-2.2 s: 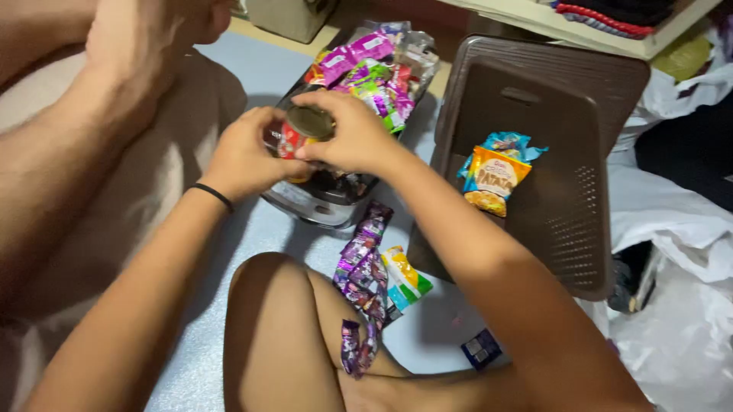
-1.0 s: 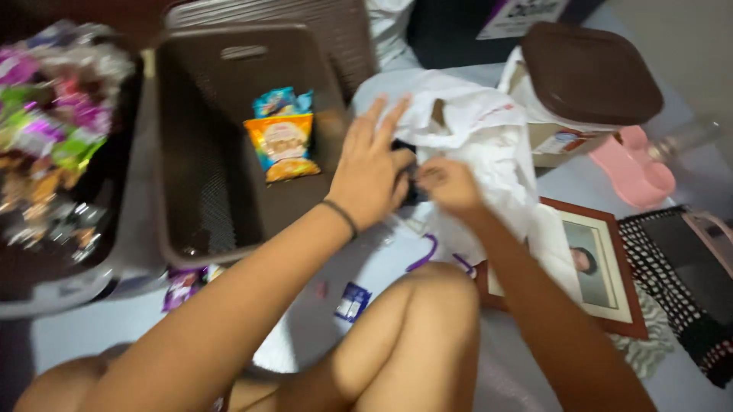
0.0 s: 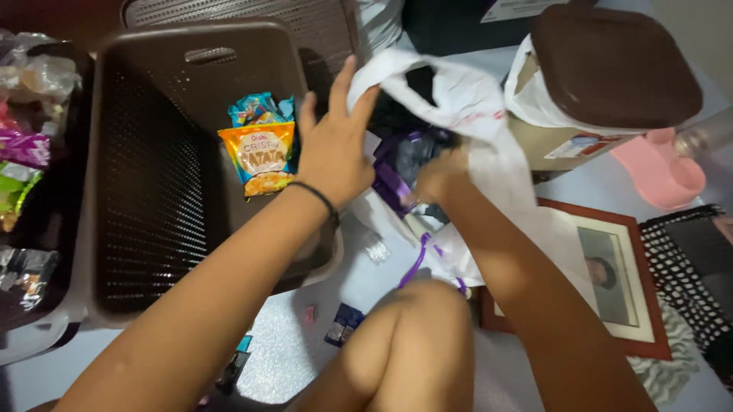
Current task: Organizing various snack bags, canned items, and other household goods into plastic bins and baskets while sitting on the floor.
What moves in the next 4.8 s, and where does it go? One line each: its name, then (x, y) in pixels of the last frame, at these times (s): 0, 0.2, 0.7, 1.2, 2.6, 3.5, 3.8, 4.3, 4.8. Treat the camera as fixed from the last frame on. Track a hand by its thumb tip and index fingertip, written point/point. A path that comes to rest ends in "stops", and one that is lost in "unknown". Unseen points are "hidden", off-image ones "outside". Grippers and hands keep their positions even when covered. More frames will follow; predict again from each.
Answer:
white plastic shopping bag: (458, 160) (465, 158) (463, 156) (461, 148) (401, 158) (401, 158) (401, 158) (457, 149) (452, 136)
yellow Funky snack bag: hidden hidden hidden hidden (177, 192) (271, 202) (229, 207) stops
orange Crispy Patata snack bag: (260, 158) (260, 158) (260, 158) (260, 158) (260, 158) (241, 152) (271, 166) (257, 173) (257, 173)
crumpled black plastic bag: (421, 154) (436, 164) (388, 163) (388, 163) (388, 163) (388, 163) (388, 163) (415, 187) (448, 185)
left hand: (357, 158)/(374, 87) (361, 155)/(382, 84) (341, 152)/(357, 78) (338, 149)/(345, 72) (242, 203)/(229, 166) (275, 175)/(238, 159) (268, 161)/(248, 133) (321, 153)/(334, 97) (348, 173)/(367, 98)
right hand: (407, 200)/(427, 179) (380, 150)/(384, 133) (394, 157)/(390, 112) (392, 117)/(392, 101) (238, 174)/(235, 134) (230, 161)/(225, 138) (446, 155)/(436, 170) (381, 179)/(363, 120) (425, 102)/(443, 56)

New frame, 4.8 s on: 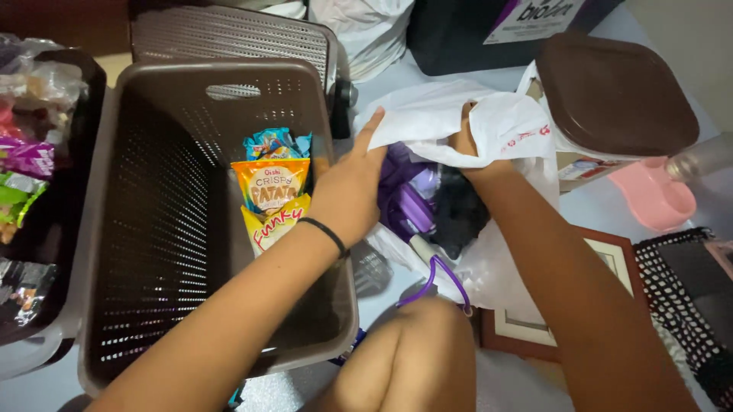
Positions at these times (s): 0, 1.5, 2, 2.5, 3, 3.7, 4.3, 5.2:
white plastic shopping bag: (464, 166) (449, 175) (480, 193) (480, 193) (480, 193) (477, 200) (485, 177) (461, 181)
clear pack of yellow-green corn chip bags: hidden (420, 186) (341, 229) outside outside outside stops
crumpled black plastic bag: (456, 212) (404, 243) (404, 243) (404, 243) (404, 243) (425, 199) (503, 214) (415, 196)
purple item with straps: (410, 206) (410, 206) (410, 206) (410, 206) (410, 206) (410, 206) (445, 224) (417, 309)
left hand: (361, 199)/(384, 127) (367, 175)/(359, 123) (280, 198)/(309, 204) outside outside (373, 215)/(365, 173) (376, 222)/(391, 168) (382, 216)/(396, 141)
right hand: (437, 130)/(454, 85) (453, 169)/(442, 152) (368, 242)/(367, 228) outside outside (403, 237)/(415, 189) (487, 146)/(495, 115) (416, 177)/(409, 150)

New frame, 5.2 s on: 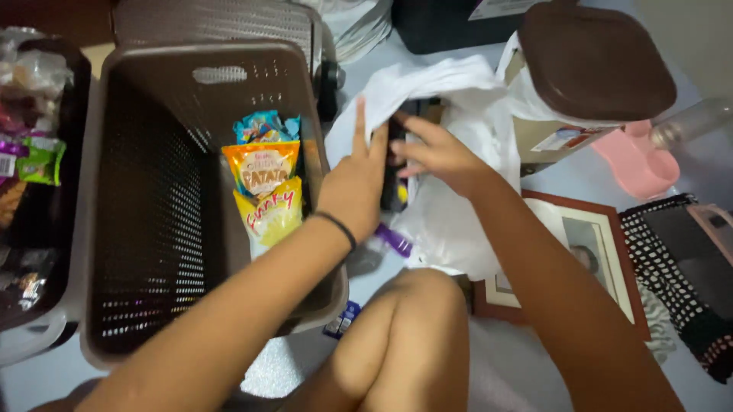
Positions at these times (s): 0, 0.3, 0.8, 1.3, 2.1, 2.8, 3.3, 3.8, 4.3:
white plastic shopping bag: (441, 154) (458, 171) (450, 134) (408, 133) (405, 133) (415, 125) (424, 134) (417, 146) (417, 146)
left hand: (367, 187)/(378, 115) (418, 187)/(428, 158) (456, 191)/(472, 168) (411, 191)/(430, 145) (412, 163)/(421, 121) (427, 115)/(433, 101) (414, 186)/(428, 163) (362, 233)/(378, 217) (101, 338)/(103, 321)
right hand: (398, 152)/(392, 127) (475, 263)/(455, 184) (481, 147)/(481, 100) (463, 187)/(463, 180) (471, 232)/(471, 186) (479, 232)/(471, 204) (505, 153)/(495, 131) (406, 158)/(400, 147) (153, 334)/(150, 320)

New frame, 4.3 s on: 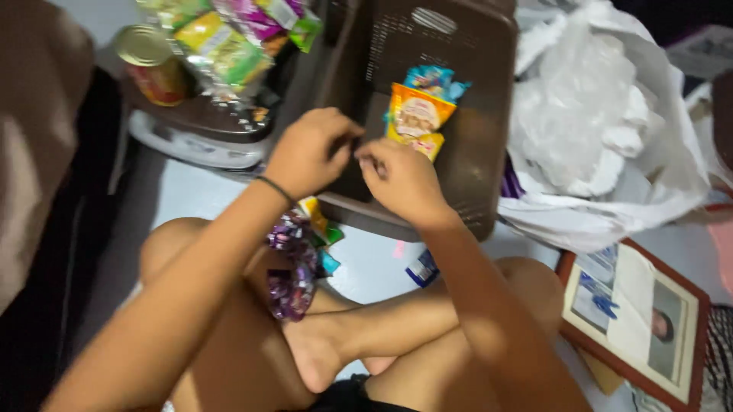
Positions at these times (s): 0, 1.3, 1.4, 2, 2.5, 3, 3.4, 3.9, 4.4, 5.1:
orange Crispy Patata snack bag: (418, 113) (418, 113) (418, 113) (418, 113) (418, 113) (413, 116) (415, 110) (414, 98) (415, 92) (424, 89)
strip of purple Sour Plum packets: (291, 261) (291, 261) (291, 261) (291, 261) (291, 261) (297, 235) (308, 230) (304, 231) (305, 226) (420, 78)
left hand: (343, 146)/(354, 134) (336, 144)/(347, 133) (337, 144)/(347, 133) (224, 56)/(215, 32) (258, 150)/(261, 145) (290, 186)/(299, 188) (307, 156)/(304, 159) (315, 175)/(299, 176) (315, 180)/(300, 179) (415, 20)/outside
right hand: (365, 164)/(364, 155) (378, 161)/(375, 151) (374, 158)/(370, 147) (292, 26)/outside (279, 77)/(279, 69) (428, 113)/(429, 111) (446, 96)/(448, 93) (444, 85)/(446, 83) (432, 77)/(433, 69) (410, 111)/(411, 69)

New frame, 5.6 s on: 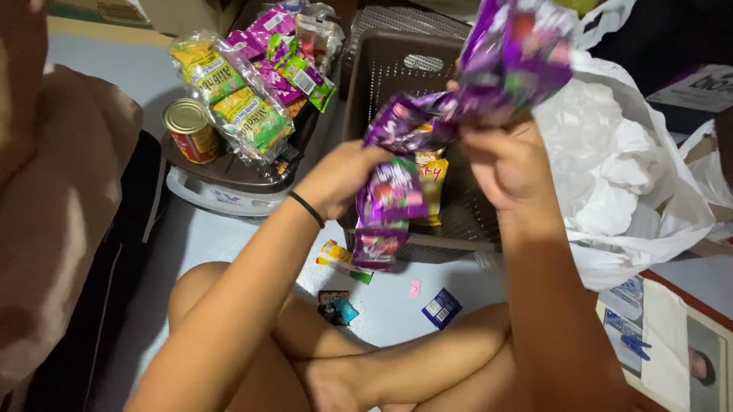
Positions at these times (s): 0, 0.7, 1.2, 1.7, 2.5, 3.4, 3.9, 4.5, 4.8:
yellow Funky snack bag: (431, 185) (431, 185) (431, 185) (431, 185) (426, 159) (447, 148) (448, 152) (449, 146) (434, 151)
orange Crispy Patata snack bag: (428, 154) (428, 154) (428, 154) (428, 154) (428, 154) (460, 108) (442, 122) (430, 126) (424, 126)
strip of purple Sour Plum packets: (441, 120) (484, 124) (445, 92) (460, 126) (425, 221) (420, 223) (426, 223) (433, 215) (389, 212)
left hand: (392, 155)/(403, 156) (503, 20)/(486, 36) (381, 3)/outside (422, 164)/(419, 109) (385, 237)/(417, 200) (396, 219)/(386, 192) (416, 239)/(403, 210) (413, 218)/(401, 197) (419, 180)/(415, 164)
right hand: (471, 127)/(478, 71) (512, 145)/(494, 90) (474, 151)/(459, 116) (467, 109)/(468, 85) (433, 185)/(457, 162) (477, 114)/(481, 112) (467, 120)/(472, 118) (459, 125)/(464, 124) (430, 150)/(430, 143)

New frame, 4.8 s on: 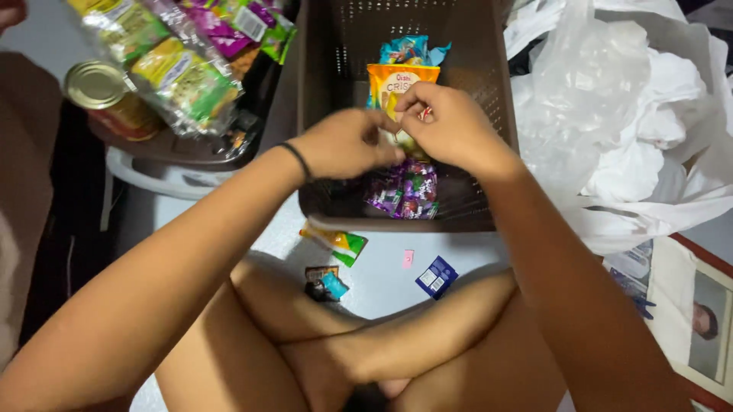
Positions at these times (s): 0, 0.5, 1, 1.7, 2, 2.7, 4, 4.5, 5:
yellow Funky snack bag: (403, 128) (354, 90) stops
clear pack of yellow-green corn chip bags: (158, 57) (158, 57) (158, 57) (188, 31) (338, 31) (351, 113) (205, 32) stops
clear pack of black-and-orange snack packets: (233, 135) (233, 135) (233, 135) (233, 135) (233, 135) (233, 135) (217, 106) (203, 74) outside
left hand: (393, 159)/(389, 137) (281, 151)/(279, 149) (180, 127)/(159, 129) (208, 54)/(243, 41) (319, 28)/(335, 47) (304, 117)/(303, 40) (121, 33)/(82, 27) outside outside
right hand: (405, 120)/(404, 111) (306, 152)/(307, 148) (233, 113)/(237, 76) (318, 108)/(320, 40) (376, 46)/(371, 30) (359, 106)/(360, 100) (211, 60)/outside (203, 29)/outside outside

